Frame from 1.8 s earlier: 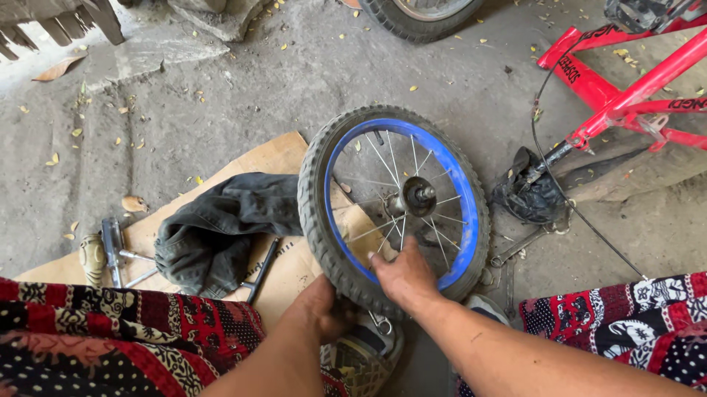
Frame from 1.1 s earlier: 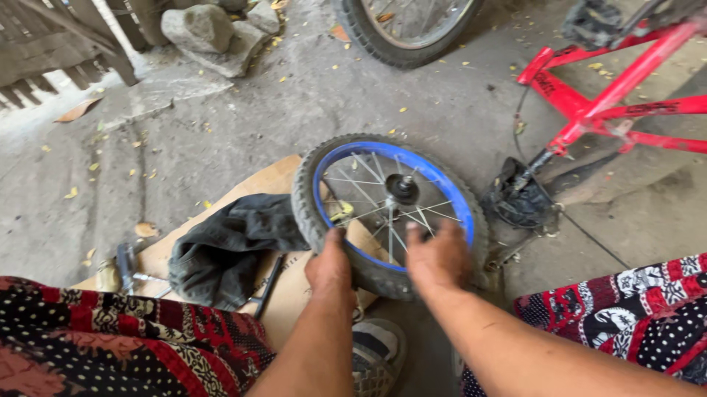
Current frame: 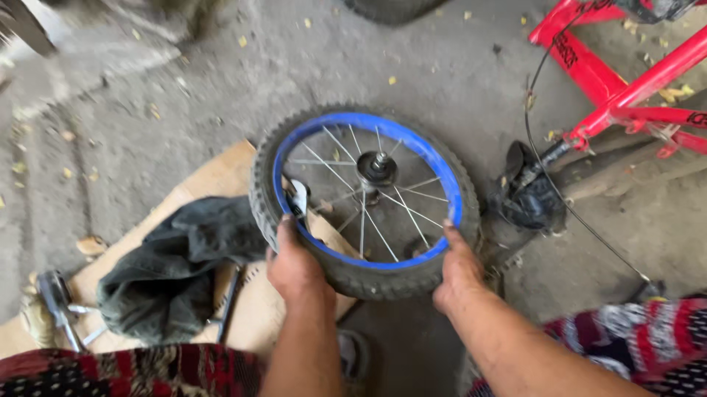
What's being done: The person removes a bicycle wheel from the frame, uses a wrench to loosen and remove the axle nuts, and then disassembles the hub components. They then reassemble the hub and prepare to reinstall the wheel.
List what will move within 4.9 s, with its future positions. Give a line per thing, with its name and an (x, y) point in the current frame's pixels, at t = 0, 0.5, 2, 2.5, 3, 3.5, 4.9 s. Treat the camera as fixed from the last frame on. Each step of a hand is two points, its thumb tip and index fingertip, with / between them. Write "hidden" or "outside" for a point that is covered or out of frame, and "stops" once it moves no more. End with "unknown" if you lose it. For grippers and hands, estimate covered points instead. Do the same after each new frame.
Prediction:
small bicycle wheel with blue rim: (367, 201) (400, 131) hidden hidden hidden hidden hidden
silver adjustable wrench: (296, 198) (293, 159) hidden hidden hidden hidden outside
left hand: (283, 218)/(288, 223) (286, 178)/(279, 194) unknown
right hand: (444, 219)/(432, 234) (480, 203)/(459, 227) unknown

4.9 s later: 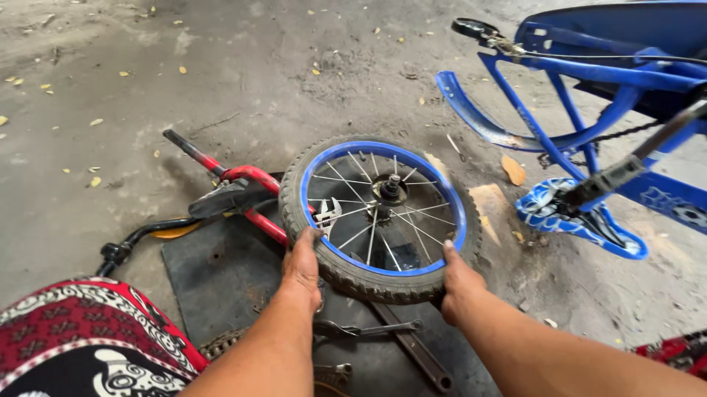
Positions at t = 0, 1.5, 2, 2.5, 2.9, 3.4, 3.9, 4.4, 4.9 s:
small bicycle wheel with blue rim: (381, 216) (377, 190) (378, 192) (381, 156) stops
silver adjustable wrench: (327, 216) hidden hidden hidden hidden (290, 194) stops
left hand: (317, 227)/(315, 231) (344, 238)/(345, 234) (337, 238)/(345, 236) (348, 221)/(352, 210) (367, 208)/(371, 196) (400, 176)/(406, 162) (469, 147)/(471, 136) (510, 122)/(513, 118) (510, 97)/(516, 103)
right hand: (448, 242)/(439, 259) (402, 249)/(405, 249) (409, 248)/(399, 248) (432, 225)/(420, 226) (443, 219)/(429, 219) (477, 204)/(460, 202) (541, 169)/(522, 169) (624, 147)/(600, 148) outside/(704, 146)

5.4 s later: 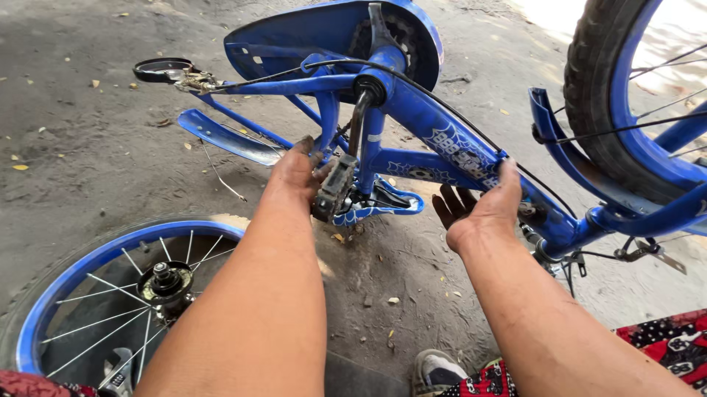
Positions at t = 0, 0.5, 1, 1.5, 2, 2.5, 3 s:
blue children's bicycle: (387, 99) (425, 103) (443, 121) (423, 148) (409, 165) (414, 171) (421, 168)
left hand: (308, 137)/(313, 139) (319, 151)/(324, 158) (309, 151)/(312, 159) (292, 171)/(301, 174) (347, 237)/(319, 225) (350, 232)/(327, 231) (323, 219)/(330, 220)
right hand: (518, 158)/(482, 171) (529, 164)/(482, 177) (507, 164)/(485, 170) (516, 161)/(487, 165) (531, 153)/(497, 161) (541, 151)/(499, 165) (498, 158)/(490, 173)

